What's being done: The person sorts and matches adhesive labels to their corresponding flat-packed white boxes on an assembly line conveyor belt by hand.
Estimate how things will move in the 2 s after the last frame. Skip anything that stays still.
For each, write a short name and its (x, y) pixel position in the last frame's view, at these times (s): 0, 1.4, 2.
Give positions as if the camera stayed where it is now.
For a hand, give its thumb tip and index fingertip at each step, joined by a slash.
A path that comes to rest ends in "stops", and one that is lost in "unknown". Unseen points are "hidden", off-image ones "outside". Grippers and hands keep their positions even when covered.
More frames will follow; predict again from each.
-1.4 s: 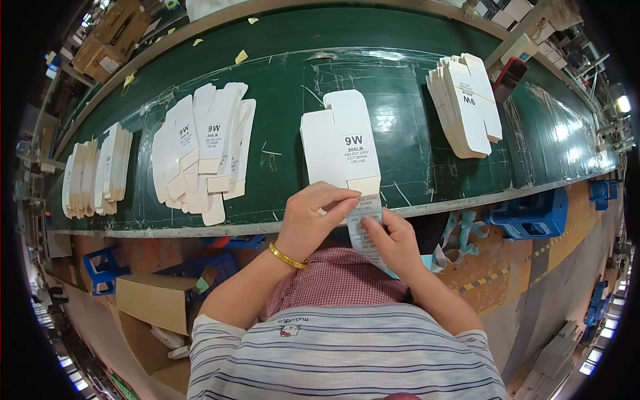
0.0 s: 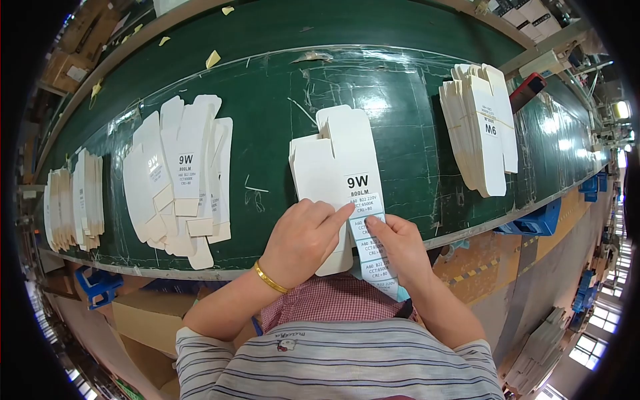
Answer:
flat white 9W box: (337, 182) (234, 205) (168, 252)
strip of labels on blue backing: (375, 255) (389, 299) (392, 318)
left hand: (333, 228)/(350, 208) (230, 245)/(233, 236) (370, 308)/(379, 291)
right hand: (370, 219)/(358, 225) (385, 295)/(377, 289) (384, 303)/(384, 284)

